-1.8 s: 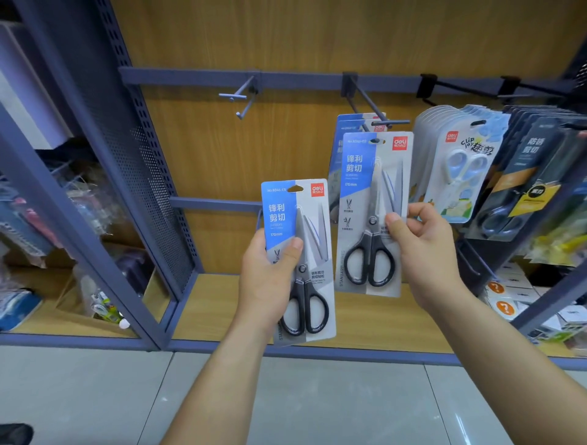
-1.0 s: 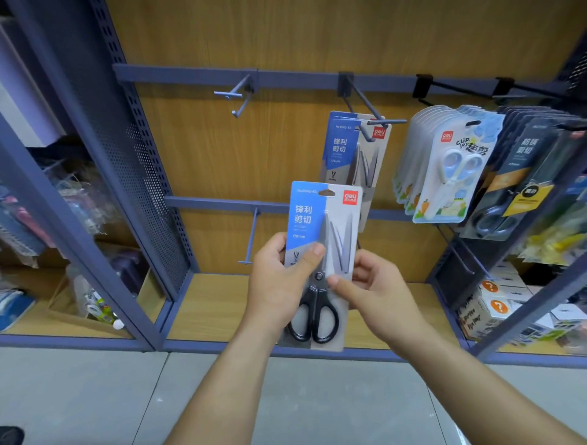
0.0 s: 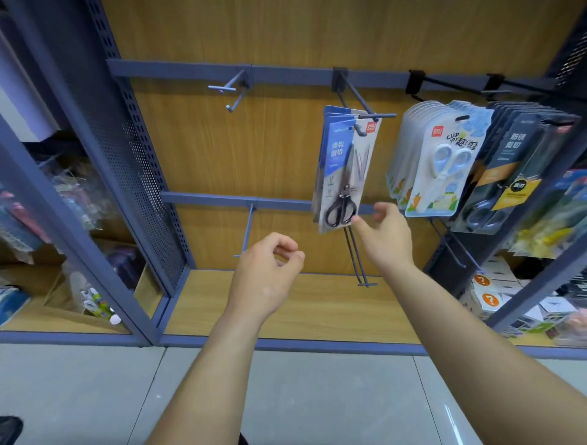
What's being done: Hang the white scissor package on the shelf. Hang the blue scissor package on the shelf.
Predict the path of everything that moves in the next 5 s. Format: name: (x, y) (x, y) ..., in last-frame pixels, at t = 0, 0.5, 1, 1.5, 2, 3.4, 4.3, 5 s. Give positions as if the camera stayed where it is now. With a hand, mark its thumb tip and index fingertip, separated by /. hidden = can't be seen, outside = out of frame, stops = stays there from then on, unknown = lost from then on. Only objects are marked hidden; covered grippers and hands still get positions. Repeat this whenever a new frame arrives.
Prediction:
left hand: (298, 250)/(297, 250) (162, 353)/(158, 337) unknown
right hand: (354, 215)/(373, 205) (213, 364)/(219, 330) outside outside outside outside outside outside

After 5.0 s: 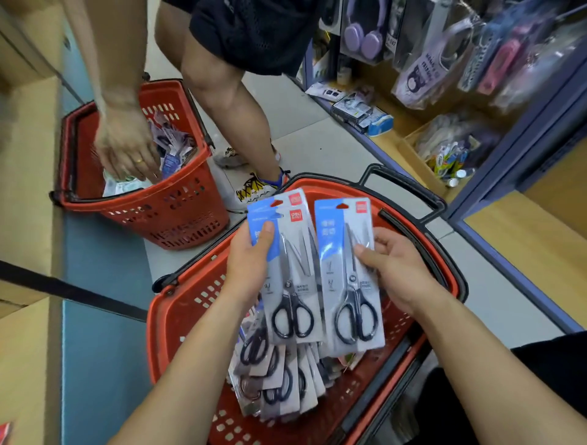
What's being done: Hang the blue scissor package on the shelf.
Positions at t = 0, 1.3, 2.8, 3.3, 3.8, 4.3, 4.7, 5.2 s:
blue-and-white scissor package, black handles: hidden hidden (401, 256) (403, 248) (437, 233) (554, 233) outside outside
blue-and-white scissor package, black handles: (349, 275) (360, 268) hidden (367, 236) (389, 215) (464, 223) outside outside
left hand: (267, 221)/(276, 210) (286, 336)/(265, 331) (331, 231)/(326, 195) (370, 208)/(356, 185) (402, 216)/(395, 194) (470, 196)/(455, 170) outside outside
right hand: (355, 250)/(350, 238) (367, 241)/(360, 243) (411, 220)/(391, 224) (414, 214)/(399, 215) (458, 200)/(451, 204) (578, 189)/(561, 192) outside outside

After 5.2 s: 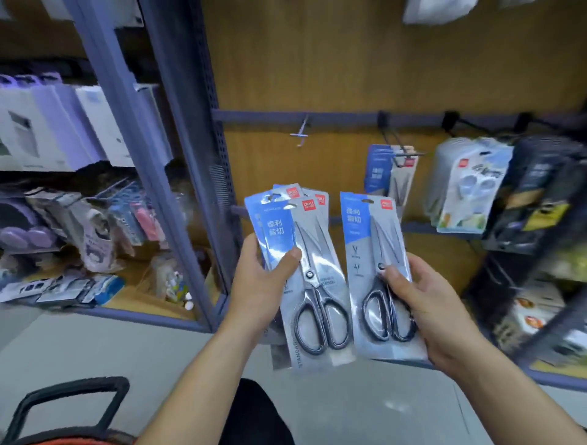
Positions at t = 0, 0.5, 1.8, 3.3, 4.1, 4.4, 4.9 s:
blue-and-white scissor package, black handles: (381, 273) (417, 239) (388, 197) (388, 197) hidden hidden hidden
blue-and-white scissor package, black handles: (307, 280) (346, 270) (333, 267) (394, 227) (383, 194) stops
blue-and-white scissor package, navy handles: hidden hidden hidden (322, 254) (334, 252) (339, 253) (366, 238)
left hand: (297, 250)/(284, 234) (334, 249)/(324, 234) (325, 242)/(308, 231) (322, 256)/(296, 229) (337, 256)/(312, 228) (343, 257)/(319, 233) (338, 257)/(318, 235)
right hand: (384, 268)/(378, 256) (417, 261)/(420, 226) (340, 301)/(345, 272) (403, 264)/(405, 262) (389, 243)/(402, 237) (352, 288)/(356, 275) (366, 272)/(370, 270)

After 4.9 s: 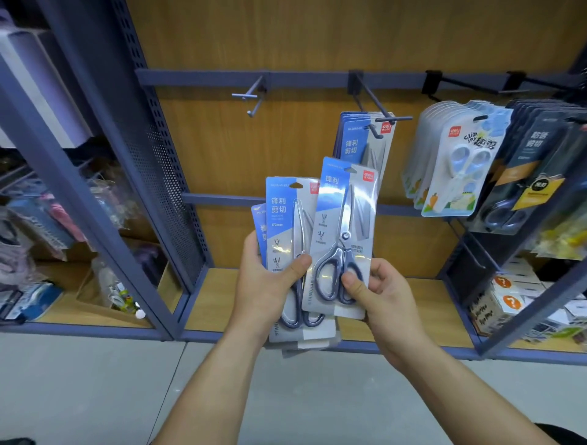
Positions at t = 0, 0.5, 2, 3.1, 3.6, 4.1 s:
blue-and-white scissor package, navy handles: (343, 239) (366, 218) (366, 181) (367, 131) (367, 131) hidden
blue-and-white scissor package, navy handles: (295, 257) (276, 258) (286, 258) (352, 226) (379, 211) (361, 182)
blue-and-white scissor package, navy handles: (262, 243) (237, 237) (249, 236) (249, 239) (245, 239) (251, 240)
left hand: (307, 258)/(281, 230) (283, 254)/(258, 230) (297, 253)/(270, 229) (287, 250)/(267, 226) (285, 250)/(264, 229) (289, 249)/(271, 229)
right hand: (344, 277)/(348, 271) (372, 257)/(378, 247) (370, 211)/(377, 212) (369, 263)/(371, 263) (402, 241)/(406, 240) (370, 205)/(377, 210)

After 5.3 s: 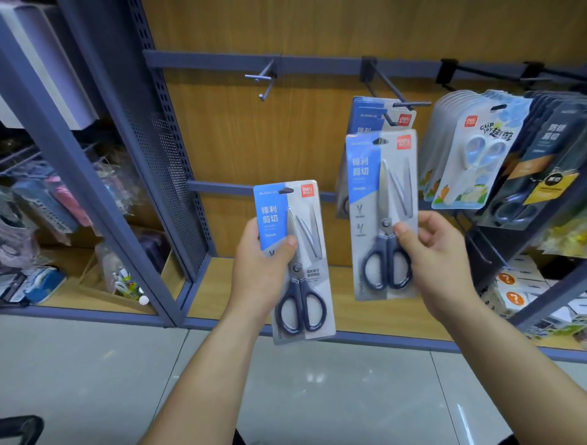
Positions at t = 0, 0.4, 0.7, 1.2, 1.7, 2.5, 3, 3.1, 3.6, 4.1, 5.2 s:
blue-and-white scissor package, navy handles: (383, 216) (390, 196) (372, 167) (382, 128) stops
blue-and-white scissor package, navy handles: (295, 261) (297, 261) (299, 263) (308, 263) (359, 225) (388, 196) (381, 226) (379, 226) (370, 242) (365, 241) (388, 184)
left hand: (291, 235)/(285, 216) (293, 234)/(288, 216) (296, 236)/(292, 221) (306, 236)/(300, 221) (315, 242)/(314, 234) (308, 243)/(313, 240) (338, 245)/(334, 233) (352, 255)/(346, 246) (342, 279)/(348, 263) (353, 280)/(355, 277) (334, 246)/(330, 231)
right hand: (396, 224)/(398, 223) (405, 200)/(406, 201) (382, 171)/(382, 183) (361, 213)/(365, 213) (372, 238)/(376, 216) (398, 199)/(404, 184) (395, 225)/(397, 207) (393, 227)/(395, 209) (383, 247)/(388, 237) (381, 254)/(385, 241) (392, 221)/(398, 200)

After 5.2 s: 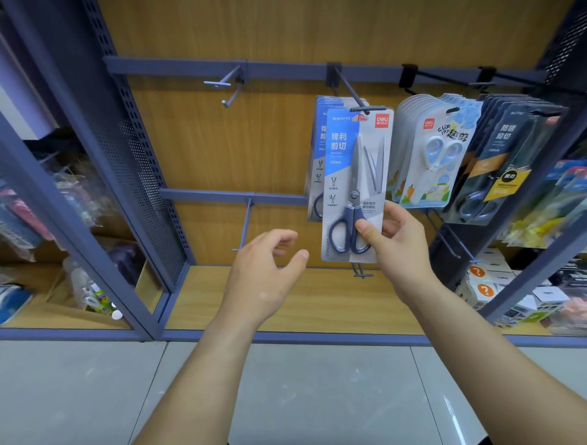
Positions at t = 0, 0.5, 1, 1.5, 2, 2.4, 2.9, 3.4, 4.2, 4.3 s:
blue-and-white scissor package, navy handles: (356, 186) (344, 176) (330, 178) (330, 178) hidden hidden hidden hidden hidden hidden
left hand: (303, 249)/(298, 235) (295, 251)/(290, 237) (276, 257)/(262, 239) outside outside outside outside outside outside outside
right hand: (359, 222)/(363, 201) (348, 202)/(351, 187) (315, 273)/(327, 242) outside outside outside outside outside outside outside

